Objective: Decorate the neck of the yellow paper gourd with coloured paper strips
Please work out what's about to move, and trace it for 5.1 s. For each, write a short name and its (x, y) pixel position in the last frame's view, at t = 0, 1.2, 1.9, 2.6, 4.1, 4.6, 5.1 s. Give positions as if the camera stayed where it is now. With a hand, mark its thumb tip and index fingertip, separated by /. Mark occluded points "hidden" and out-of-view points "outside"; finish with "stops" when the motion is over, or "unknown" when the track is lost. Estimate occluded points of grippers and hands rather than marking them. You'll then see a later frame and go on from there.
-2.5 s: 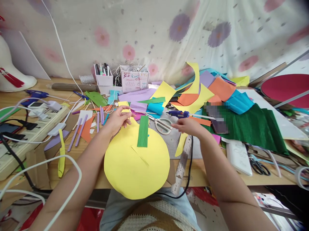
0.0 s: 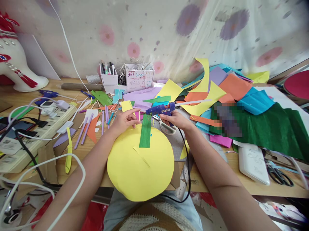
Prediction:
blue hot glue gun: (163, 109) (182, 104) (184, 113) stops
small pale yellow stick: (140, 116) (132, 108) (138, 114) (141, 117) (142, 118) (143, 119) (144, 117)
left hand: (141, 122)/(140, 110) (135, 113)/(133, 103) (140, 120)/(140, 109) (142, 123)/(143, 111) (143, 125)/(144, 113) (145, 124)/(143, 109) (145, 118)/(141, 116)
right hand: (159, 116)/(165, 120) (176, 110)/(176, 112) (174, 127)/(183, 129) (146, 116)/(149, 113) (142, 117)/(146, 112) (141, 117)/(147, 112) (142, 115)/(148, 111)

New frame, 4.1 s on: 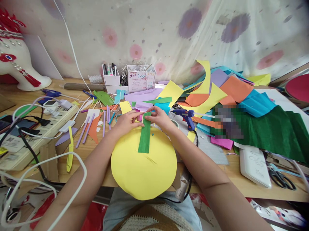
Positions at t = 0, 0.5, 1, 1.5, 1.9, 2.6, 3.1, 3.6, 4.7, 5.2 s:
blue hot glue gun: (185, 114) (185, 114) (185, 114) (185, 114) (185, 114) (185, 114) (185, 114) (184, 114) hidden (160, 114)
green paper strip: (145, 133) (147, 133) (147, 132) (135, 132) (134, 133) (136, 136) (131, 127) (134, 126) (135, 131) (139, 132)
left hand: (145, 125)/(145, 113) (146, 124)/(144, 110) (146, 118)/(142, 116) (144, 121)/(142, 118) (144, 124)/(142, 119) (145, 121)/(144, 120) (138, 115)/(137, 113) (139, 114)/(138, 110) (144, 118)/(143, 118) (144, 117)/(142, 119)
right hand: (144, 117)/(148, 112) (142, 117)/(149, 112) (144, 115)/(149, 111) (144, 118)/(148, 113) (144, 119)/(146, 114) (144, 119)/(145, 117) (158, 117)/(157, 117) (184, 119)/(189, 121) unknown

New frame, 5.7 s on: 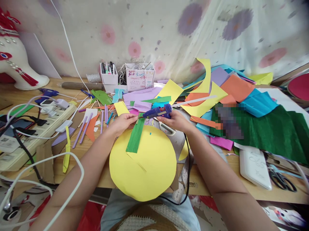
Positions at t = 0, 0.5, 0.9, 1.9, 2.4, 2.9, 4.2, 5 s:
blue hot glue gun: (160, 112) (162, 108) (180, 102) (187, 113) stops
green paper strip: (136, 133) (134, 133) (134, 133) (132, 133) (130, 137) (130, 136) (131, 135) (133, 135)
left hand: (142, 118)/(140, 120) (142, 119)/(141, 120) (142, 118)/(140, 119) (144, 118)/(142, 120) (145, 125)/(143, 127) (145, 127)/(144, 127) (147, 129)/(143, 129) (145, 126)/(145, 124)
right hand: (157, 118)/(156, 117) (159, 115)/(159, 116) (176, 108)/(177, 110) (169, 124)/(174, 125) (144, 123)/(144, 122) (146, 125)/(146, 125) (146, 125)/(146, 124) (146, 123)/(147, 123)

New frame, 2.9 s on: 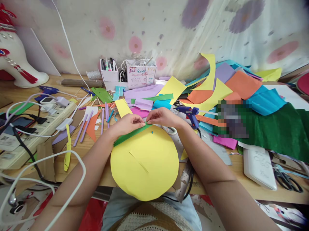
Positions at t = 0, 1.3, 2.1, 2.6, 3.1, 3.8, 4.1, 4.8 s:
green paper strip: (131, 135) (132, 134) (134, 133) (144, 119) (135, 123) (136, 125) (148, 122) (147, 121)
left hand: (147, 125)/(145, 126) (148, 127)/(145, 127) (147, 125)/(147, 123) (140, 120)/(142, 124) (137, 120)/(139, 121) (142, 120)/(144, 122) (143, 120)/(145, 120) (142, 120)/(147, 119)
right hand: (148, 124)/(147, 123) (148, 124)/(148, 123) (147, 121)/(148, 121) (150, 117)/(150, 117) (152, 120)/(150, 120) stops

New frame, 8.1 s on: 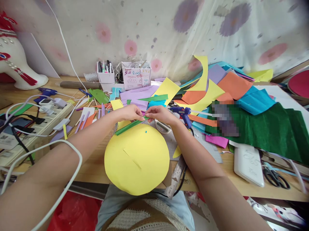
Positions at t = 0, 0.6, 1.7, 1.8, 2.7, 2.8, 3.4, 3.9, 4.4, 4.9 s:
blue hot glue gun: (182, 111) (182, 111) (182, 111) (182, 111) (181, 111) (178, 109) (161, 115) (159, 117) (160, 114) (162, 112)
green paper strip: (130, 126) (132, 122) (130, 124) (130, 124) (137, 122) (138, 124) (138, 130) stops
left hand: (146, 122)/(141, 121) (144, 117)/(145, 114) (144, 117)/(144, 116) (144, 117)/(144, 117) (140, 109)/(138, 109) (140, 109)/(138, 110) (144, 116)/(142, 116) (144, 117)/(144, 117) (144, 118)/(143, 118) (144, 118)/(143, 119)
right hand: (144, 116)/(146, 117) (146, 108)/(147, 109) (145, 114)/(147, 113) (145, 114)/(147, 113) (180, 120)/(187, 121) (175, 119)/(180, 118) (159, 120)/(161, 125) (158, 122)/(161, 125) (158, 120)/(159, 121) (159, 118)/(162, 120)

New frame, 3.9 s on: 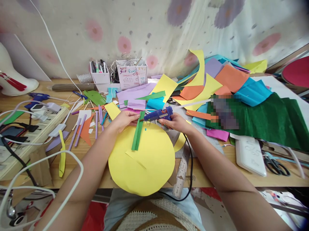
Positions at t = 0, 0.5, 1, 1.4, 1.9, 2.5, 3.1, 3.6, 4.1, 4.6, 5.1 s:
blue hot glue gun: (160, 115) (161, 112) (162, 110) (163, 110) (166, 108) (170, 105) (174, 104) (183, 108) stops
green paper strip: (138, 132) (138, 132) (137, 132) (137, 132) (137, 132) (137, 130) (135, 129) (142, 122) (144, 114) (139, 111) (136, 109)
left hand: (144, 116)/(144, 116) (144, 117)/(143, 117) (144, 117)/(142, 119) (145, 118)/(142, 119) (143, 117)/(143, 117) (141, 115)/(141, 114) (139, 114)/(138, 111) (136, 109)/(135, 108) (135, 106)/(131, 106) (138, 107)/(132, 108) (139, 109)/(136, 109)
right hand: (158, 120)/(162, 124) (159, 118)/(160, 120) (159, 116)/(162, 118) (160, 116)/(161, 117) unknown

